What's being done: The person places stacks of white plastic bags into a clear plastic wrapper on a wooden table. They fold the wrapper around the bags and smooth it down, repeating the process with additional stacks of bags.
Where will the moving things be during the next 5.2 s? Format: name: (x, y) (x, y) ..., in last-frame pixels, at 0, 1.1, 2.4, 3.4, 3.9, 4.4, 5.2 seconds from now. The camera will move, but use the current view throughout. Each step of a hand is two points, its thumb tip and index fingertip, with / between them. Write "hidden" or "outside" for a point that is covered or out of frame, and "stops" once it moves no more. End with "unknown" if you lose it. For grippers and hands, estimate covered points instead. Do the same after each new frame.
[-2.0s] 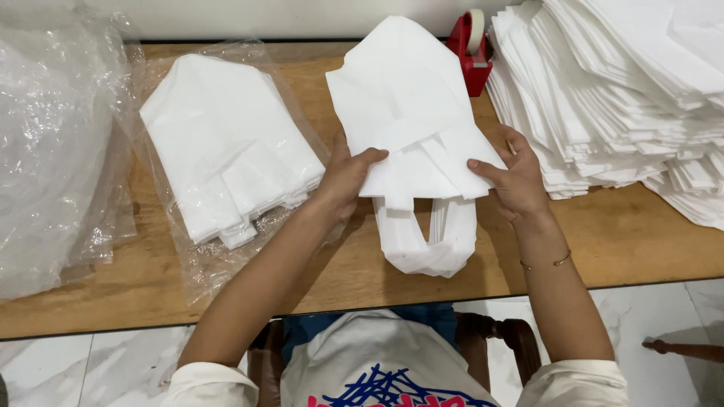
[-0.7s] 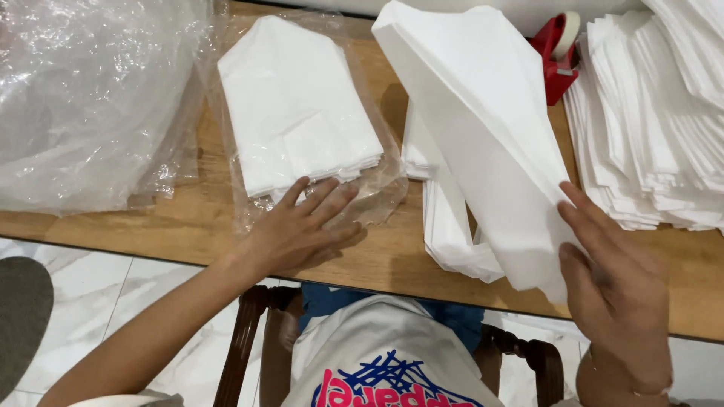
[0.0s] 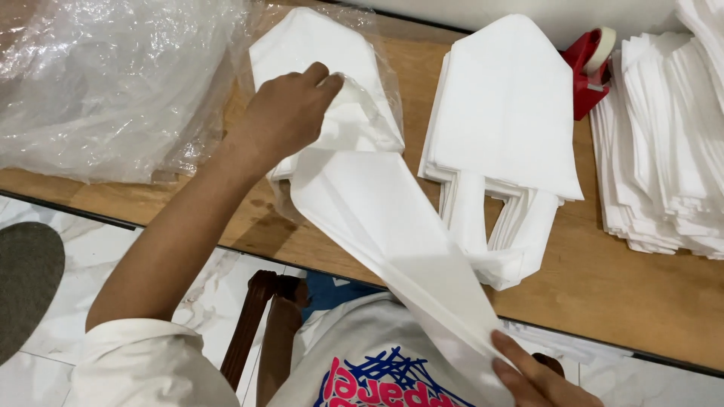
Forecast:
white tote bag: (390, 232) (318, 99) (327, 100) stops
white tote bag: (503, 119) (503, 119) (503, 119) (519, 111) (595, 104) (539, 120) (532, 119)
clear plastic wrapper with white bags: (330, 113) (316, 111) (318, 109) (359, 113) stops
left hand: (303, 107)/(334, 84) (347, 189)/(356, 158) (370, 219)/(394, 188) (450, 174)/(483, 160) (573, 88)/(610, 58) (564, 159)/(502, 146) (562, 148)/(501, 131)
right hand: (516, 388)/(498, 343) (339, 188)/(351, 135) (355, 196)/(333, 169) (533, 221)/(547, 179) (647, 158)/(653, 132) (590, 153)/(611, 150) (553, 181)/(592, 138)

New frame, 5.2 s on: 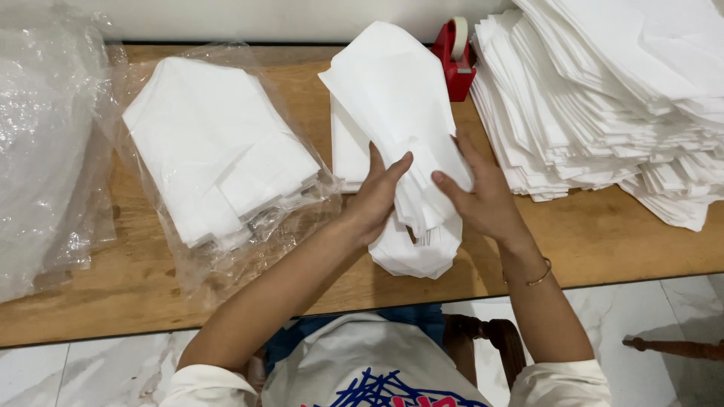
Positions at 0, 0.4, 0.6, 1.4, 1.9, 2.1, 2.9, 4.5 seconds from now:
white tote bag: (398, 124) (395, 113) (390, 117) (346, 224) (258, 223) (239, 180) (201, 144) (214, 145)
clear plastic wrapper with white bags: (222, 167) (222, 167) (222, 167) (179, 172) (190, 170) (191, 167) (191, 166) (216, 162)
left hand: (417, 150)/(375, 143) (427, 148)/(406, 151) (409, 229)/(400, 174) (175, 174)/(209, 138) (212, 169)/(236, 147) (216, 178)/(235, 160) (252, 223)/(258, 206) (285, 259)/(284, 229)
right hand: (430, 177)/(451, 129) (426, 205)/(410, 160) (437, 192)/(419, 167) (498, 346)/(485, 318) (360, 327)/(344, 304) (314, 271)/(294, 255) (266, 213)/(254, 161) (267, 215)/(255, 187)

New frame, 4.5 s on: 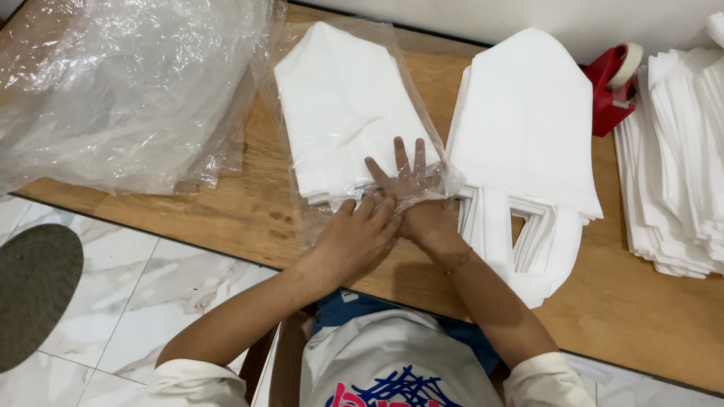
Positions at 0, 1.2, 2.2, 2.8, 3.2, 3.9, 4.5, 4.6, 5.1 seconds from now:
white tote bag: (527, 127) (527, 127) (579, 129) (649, 110) (572, 150) (553, 155) (593, 148) (603, 149) (574, 154)
left hand: (389, 241)/(398, 212) (347, 193)/(368, 181) (479, 202)/(527, 182) (592, 164)/(589, 103) (571, 209)/(520, 185) (517, 180)/(496, 174) (601, 173)/(559, 173) (612, 170)/(573, 176) (431, 232)/(451, 207)
right hand: (374, 193)/(371, 163) (471, 246)/(458, 223) (597, 236)/(593, 207) (703, 167)/outside (563, 199)/(577, 184) (602, 202)/(630, 185) (555, 232)/(590, 183) (561, 232)/(590, 187) (613, 232)/(599, 208)

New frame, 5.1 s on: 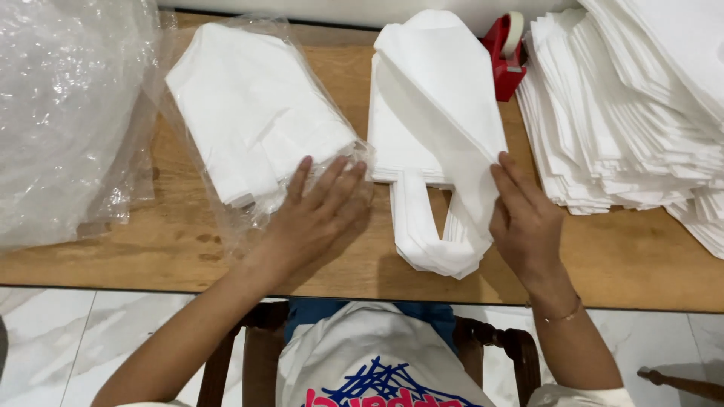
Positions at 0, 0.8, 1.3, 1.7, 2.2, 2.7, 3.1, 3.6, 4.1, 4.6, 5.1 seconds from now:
white tote bag: (447, 124) (358, 219) (265, 117) (253, 115) (261, 120) (261, 119) (260, 116) (258, 112) (258, 112) (258, 112) (253, 100)
clear plastic wrapper with white bags: (261, 129) (259, 124) (260, 126) (254, 129) (263, 135) (260, 134) (259, 132) (266, 133) (254, 130) (254, 122) (249, 109)
left hand: (350, 223)/(364, 195) (260, 123)/(287, 93) (299, 155)/(312, 135) (317, 180)/(319, 162) (321, 223)/(317, 196) (326, 215)/(329, 192) (330, 207)/(337, 195) (258, 247)/(271, 229) (200, 263)/(186, 215) (143, 56)/(156, 72) (140, 22)/(164, 47)
right hand: (508, 190)/(490, 170) (455, 359)/(428, 331) (312, 188)/(314, 198) (302, 157)/(297, 136) (321, 210)/(311, 172) (311, 194)/(296, 166) (302, 186)/(287, 158) (317, 228)/(329, 212) (294, 242)/(300, 237) (333, 32)/(330, 51) (291, 4)/(292, 32)

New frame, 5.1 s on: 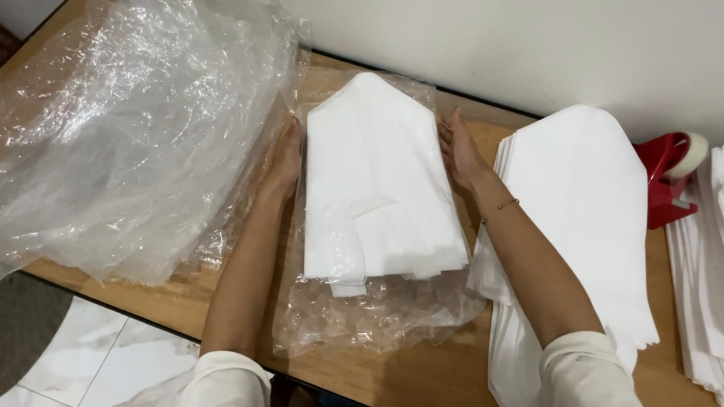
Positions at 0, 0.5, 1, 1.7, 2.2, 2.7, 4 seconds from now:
white tote bag: (378, 184) (375, 186) (374, 187) (375, 197) (376, 189) (377, 201) (377, 201)
clear plastic wrapper with white bags: (378, 203) (376, 207) (375, 205) (378, 212) (377, 205) (379, 219) (379, 219)
left hand: (303, 105)/(308, 116) (288, 118)/(273, 117) (284, 87)/(282, 97) (289, 87)/(288, 94) (318, 99)/(300, 79) (330, 357)/(325, 272) (290, 148)/(281, 141)
right hand: (454, 101)/(435, 115) (436, 122)/(429, 125) (431, 95)/(433, 102) (435, 106)/(434, 85) (444, 116)/(448, 97) (453, 335)/(444, 313) (467, 139)/(460, 139)

